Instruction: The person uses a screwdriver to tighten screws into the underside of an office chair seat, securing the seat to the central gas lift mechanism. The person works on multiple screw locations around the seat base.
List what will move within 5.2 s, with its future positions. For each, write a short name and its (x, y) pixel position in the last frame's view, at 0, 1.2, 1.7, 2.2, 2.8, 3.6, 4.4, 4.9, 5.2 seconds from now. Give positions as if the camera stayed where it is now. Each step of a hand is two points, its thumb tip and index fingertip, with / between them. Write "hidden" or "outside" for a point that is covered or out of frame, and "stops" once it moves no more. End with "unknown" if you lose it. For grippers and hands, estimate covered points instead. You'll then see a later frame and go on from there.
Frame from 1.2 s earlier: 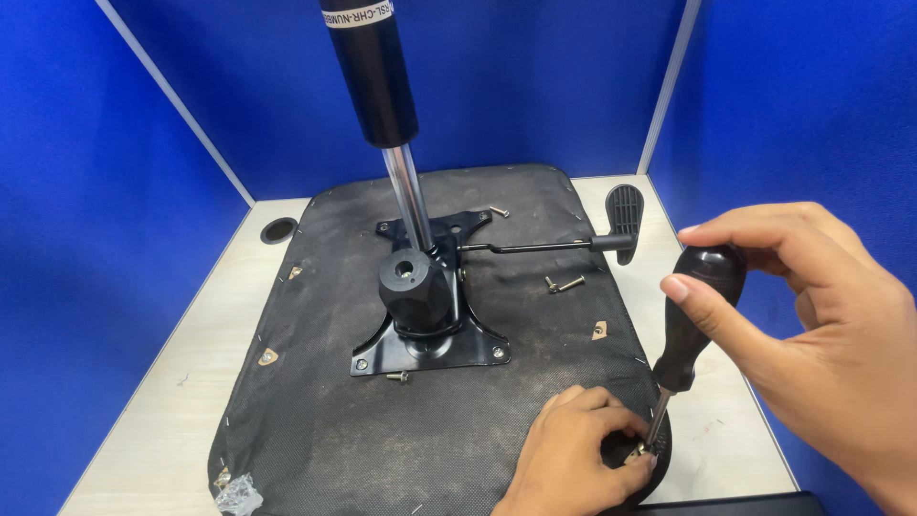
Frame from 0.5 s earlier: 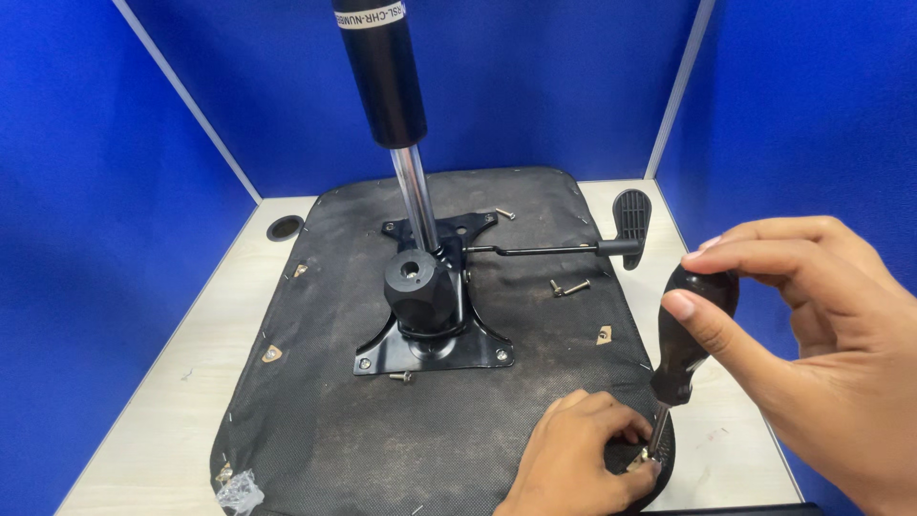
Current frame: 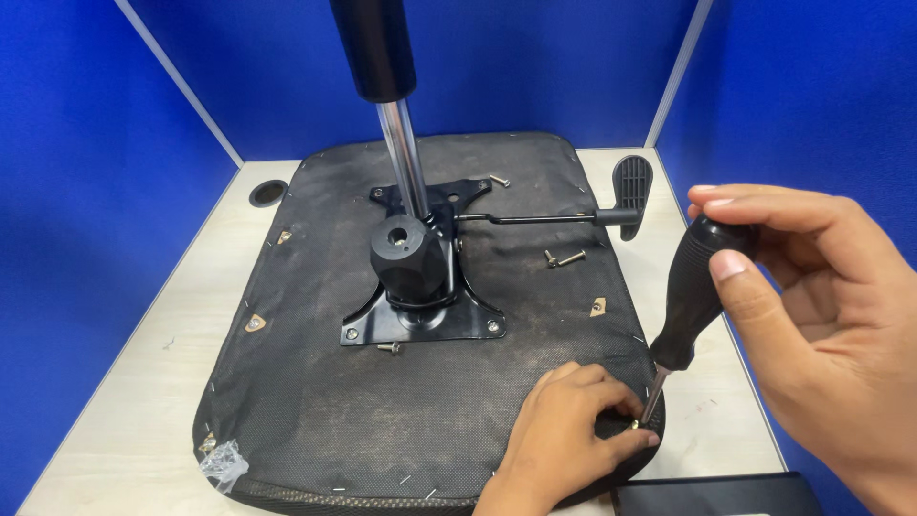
black-handled screwdriver: (691, 305) (677, 298) (690, 302) (694, 301) (701, 311) (686, 317) (707, 325) (689, 344) (678, 326)
left hand: (651, 443)/(632, 419) (648, 434)/(638, 417) (660, 439)/(631, 413) (654, 436)/(642, 418) (663, 460)/(639, 421) (664, 447)/(625, 417) (642, 445)/(633, 424) stops
right hand: (721, 261)/(727, 212) (711, 278)/(724, 222) (760, 269)/(725, 222) (725, 270)/(736, 211) (702, 267)/(736, 216) (712, 247)/(723, 227) (774, 287)/(771, 249) (677, 291)/(714, 256) (718, 286)/(699, 246)

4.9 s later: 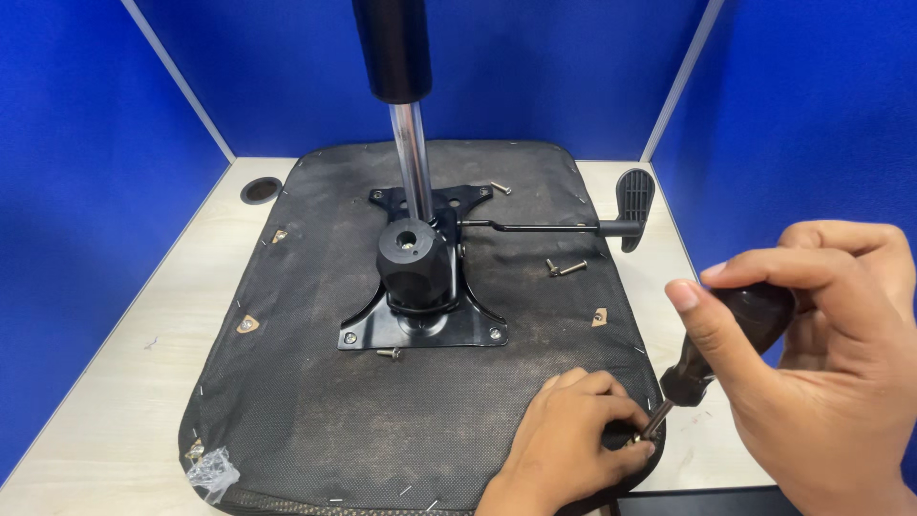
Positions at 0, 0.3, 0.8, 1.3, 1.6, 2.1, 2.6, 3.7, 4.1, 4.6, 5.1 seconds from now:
black-handled screwdriver: (706, 355) (698, 338) (703, 334) (700, 334) (705, 327) (712, 324) (708, 333) (704, 340) (706, 340) (707, 348) (728, 375)
right hand: (693, 303)/(733, 269) (740, 299)/(720, 259) (742, 287)/(723, 250) (714, 294)/(718, 237) (717, 291)/(724, 228) (738, 285)/(742, 230) (711, 282)/(712, 237) (693, 293)/(709, 248) (757, 287)/(700, 263) (692, 304)/(708, 276) (744, 313)/(727, 304)

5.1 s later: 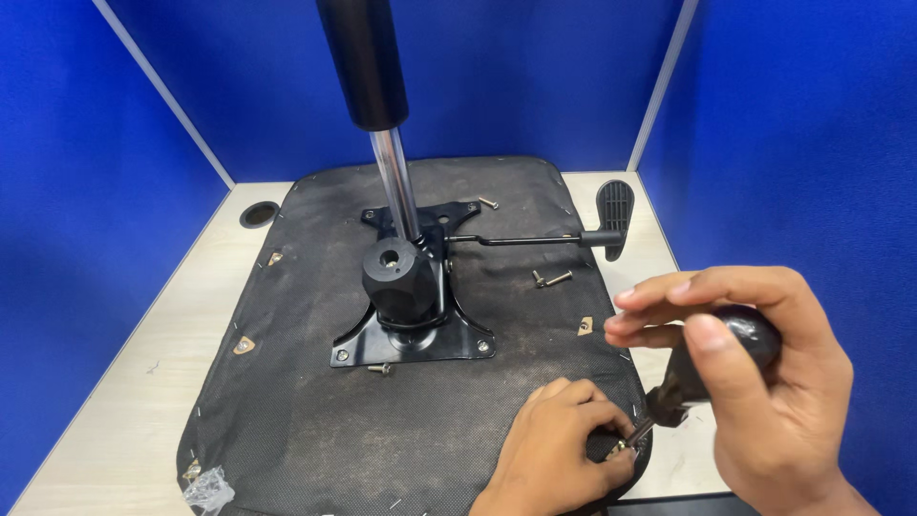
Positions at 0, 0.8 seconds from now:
black-handled screwdriver: (691, 377) (668, 307)
left hand: (631, 465)/(626, 440) (733, 271)/(672, 258)
right hand: (701, 316)/(689, 308) (667, 343)/(706, 245)

